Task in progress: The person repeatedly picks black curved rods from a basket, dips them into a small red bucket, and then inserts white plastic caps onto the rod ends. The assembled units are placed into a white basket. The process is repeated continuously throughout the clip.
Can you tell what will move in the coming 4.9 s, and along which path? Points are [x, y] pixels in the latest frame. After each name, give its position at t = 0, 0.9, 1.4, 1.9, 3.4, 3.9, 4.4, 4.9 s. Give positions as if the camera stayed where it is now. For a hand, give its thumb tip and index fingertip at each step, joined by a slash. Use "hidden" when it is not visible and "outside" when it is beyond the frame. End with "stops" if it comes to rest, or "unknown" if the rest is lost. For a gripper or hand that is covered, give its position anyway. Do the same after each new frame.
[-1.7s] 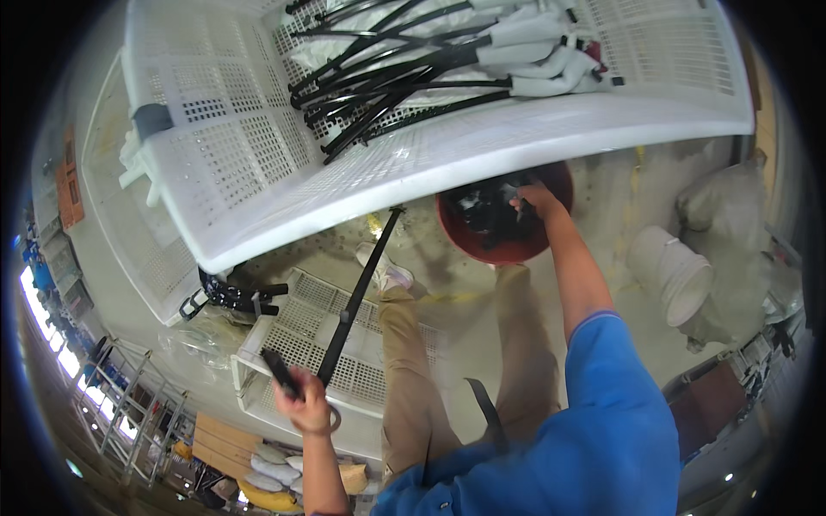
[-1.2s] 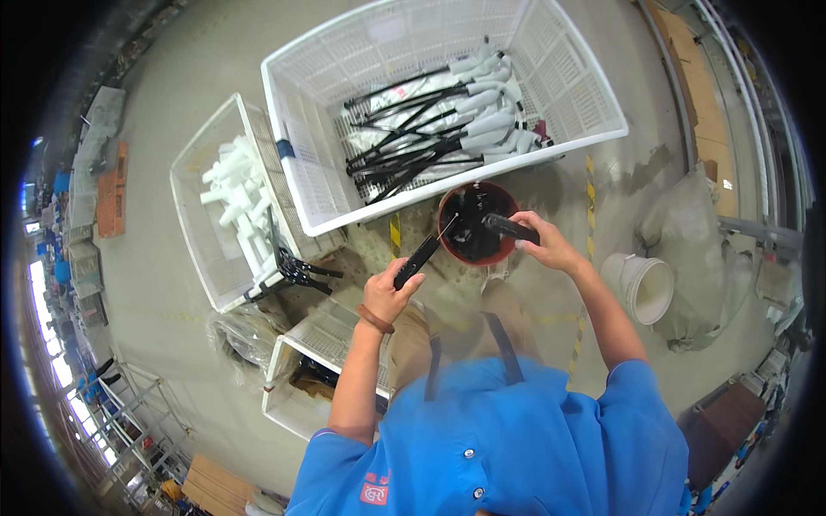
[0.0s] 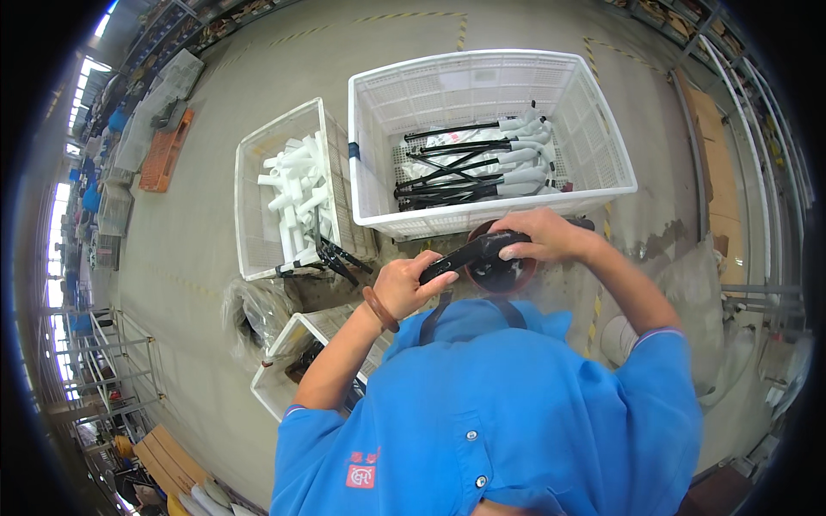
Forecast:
black curved rod: [439, 267] [430, 290] [431, 287] [437, 293] [336, 342] [278, 355] [280, 346] [325, 369]
black foam grip sleeve: [536, 235] [533, 258] [529, 247] [536, 248] [346, 256] [259, 278] [254, 279] [305, 344]
left hand: [453, 278]/[441, 262] [444, 301]/[425, 284] [444, 300]/[427, 282] [453, 305]/[439, 284] [349, 337]/[353, 342] [281, 332]/[282, 332] [281, 317]/[282, 319] [322, 354]/[327, 360]
right hand: [504, 255]/[493, 231] [498, 278]/[497, 260] [503, 278]/[496, 250] [501, 291]/[490, 262] [344, 323]/[350, 319] [265, 280]/[257, 273] [260, 292]/[256, 293] [328, 213]/[329, 209]

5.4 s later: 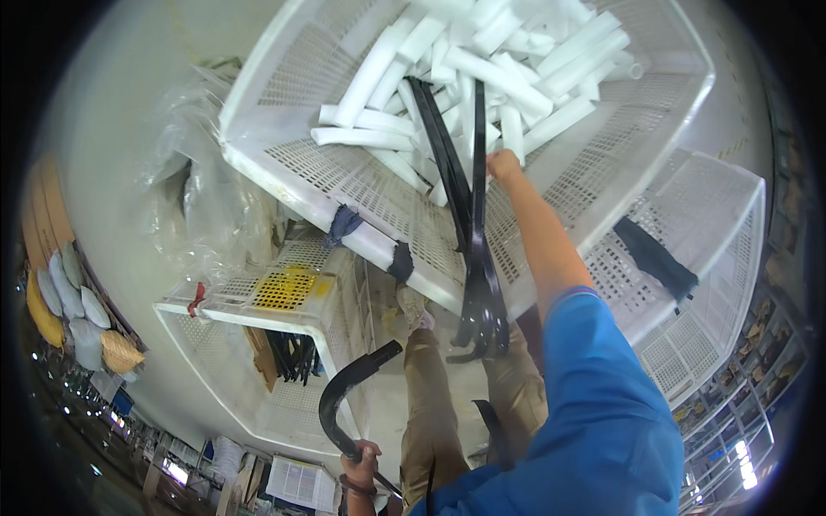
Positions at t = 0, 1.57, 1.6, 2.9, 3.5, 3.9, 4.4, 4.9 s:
black curved rod: [368, 467] [294, 365] [295, 364] [361, 408] [402, 397] [412, 406] [428, 406] [628, 347]
black foam grip sleeve: [329, 405] [228, 503] outside outside outside outside hidden hidden
white foam sleeve: hidden [642, 275] [644, 268] [655, 302] [614, 334] [601, 320] [620, 365] [646, 431]
left hand: [368, 446]/[375, 453] outside outside outside outside outside outside [473, 466]/[457, 449]
right hand: [487, 159]/[490, 162] outside/[668, 478] outside/[681, 475] [668, 492]/[691, 504] outside outside outside [659, 457]/[669, 454]

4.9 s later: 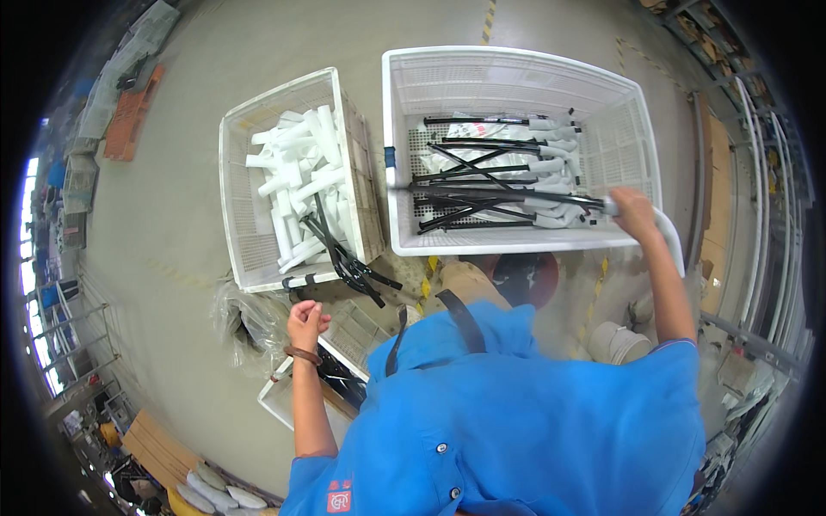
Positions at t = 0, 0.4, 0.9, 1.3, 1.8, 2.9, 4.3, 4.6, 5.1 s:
black curved rod: [542, 196] [501, 111] [483, 125] stops
white foam sleeve: [656, 219] [569, 121] [547, 129] stops
black curved rod: hidden hidden [335, 255] [353, 242] [517, 367] [436, 331] [561, 337] [557, 339] [555, 365]
black foam grip sleeve: hidden hidden hidden hidden hidden hidden [628, 301] [619, 328] [623, 351]
left hand: [318, 304]/[312, 303] [378, 348]/[375, 349] [420, 378]/[422, 377] [405, 405]/[407, 403] [500, 377]/[500, 337] [414, 343]/[412, 341] [566, 356]/[551, 332] [562, 356]/[540, 343] [563, 379]/[546, 361]
right hand: [618, 213]/[615, 198] [562, 115]/[557, 89] [358, 280]/[359, 262] [374, 246]/[378, 233] [570, 398]/[554, 379] [503, 268]/[501, 262] [613, 304]/[620, 295] [598, 335]/[604, 315] [603, 360]/[591, 354]

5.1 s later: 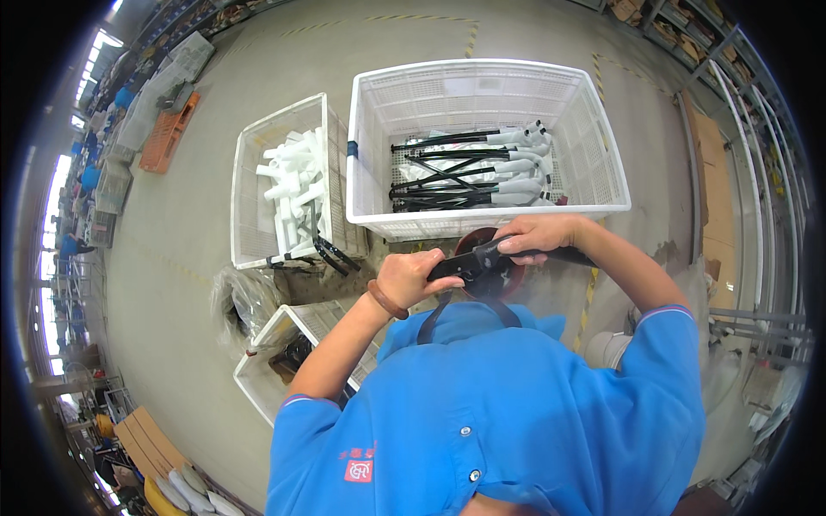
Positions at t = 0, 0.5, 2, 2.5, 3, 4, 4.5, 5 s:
black curved rod: [448, 268] [450, 260] [434, 288] [339, 350] [277, 370] [294, 370] [350, 393] [326, 372]
black foam grip sleeve: [532, 250] [533, 235] [454, 202] [326, 240] [250, 265] [264, 308] [311, 402] [291, 379]
left hand: [461, 287]/[437, 264] [464, 281]/[438, 255] [458, 328]/[450, 322] [351, 350]/[355, 349] [288, 361]/[287, 358] [291, 333]/[295, 342] [347, 386]/[350, 392] [322, 364]/[326, 370]
right hand: [498, 253]/[495, 261] [489, 258]/[486, 247] [445, 215]/[437, 208] [322, 295]/[309, 294] [257, 262]/[257, 253] [261, 287]/[248, 294] [350, 217]/[349, 214] [345, 210]/[348, 207]

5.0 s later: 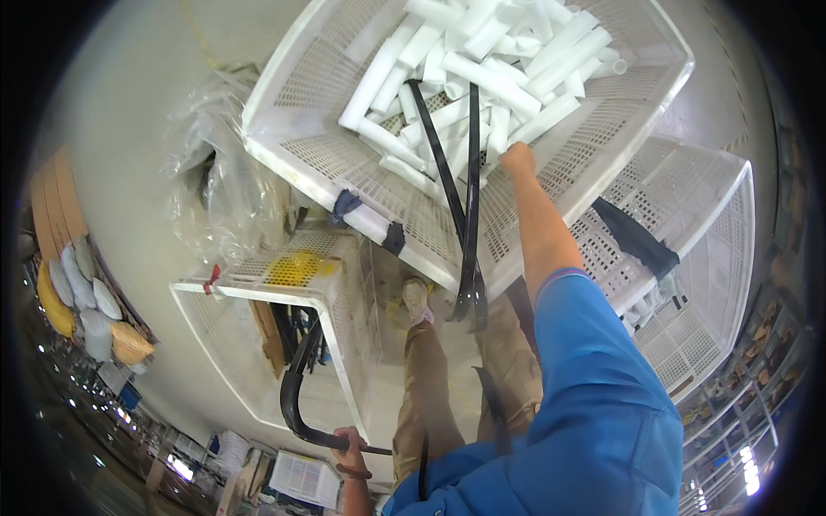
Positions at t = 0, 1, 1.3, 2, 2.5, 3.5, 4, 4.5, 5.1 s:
black curved rod: [359, 449] [368, 446] [357, 438] [325, 466] [351, 488] outside [637, 477] [685, 306] hidden
black foam grip sleeve: [292, 415] [329, 431] [314, 416] [284, 411] [342, 475] hidden hidden hidden hidden
white foam sleeve: hidden [482, 139] [506, 136] [579, 412] outside outside outside [698, 354] hidden
black curved rod: [450, 193] [450, 193] [450, 193] [450, 193] [450, 193] [450, 193] [450, 193] [450, 193] [456, 214]
left hand: [352, 429]/[353, 434] [372, 433]/[368, 437] [362, 426]/[358, 429] [339, 451]/[330, 454] [375, 486]/[364, 472] outside [511, 495]/[520, 472] [419, 412]/[412, 402] [398, 442]/[397, 437]
right hand: [504, 154]/[509, 152] [482, 139]/[489, 145] [496, 152]/[498, 149] [586, 424]/[549, 374] outside outside [647, 514]/[652, 513] [702, 358]/[716, 347] [463, 308]/[471, 306]

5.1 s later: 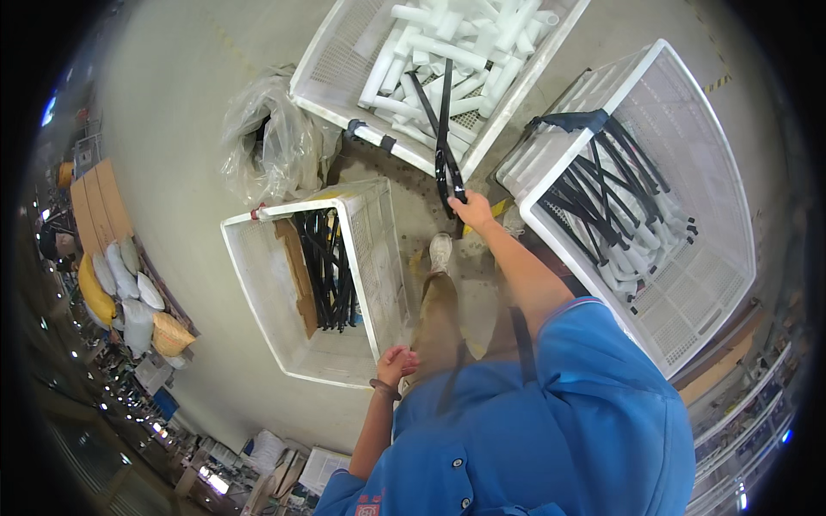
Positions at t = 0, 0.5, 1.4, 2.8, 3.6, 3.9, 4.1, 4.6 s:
black curved rod: [443, 144] [570, 359] [473, 281] [574, 344] [562, 362] [551, 363] [548, 366] [555, 363]
black foam grip sleeve: hidden hidden [563, 314] [638, 425] [639, 392] [635, 393] [631, 393] [623, 395]
left hand: [404, 351]/[405, 349] [400, 303]/[388, 265] [491, 310]/[491, 304] [579, 437]/[588, 418] [564, 451]/[573, 432] [554, 448]/[563, 433] stops
right hand: [448, 199]/[459, 204] [572, 464]/[594, 463] [548, 325]/[554, 318] [644, 445]/[647, 434] [658, 408]/[654, 398] [655, 408]/[649, 400] [651, 406]/[646, 398] [648, 407]/[640, 400]

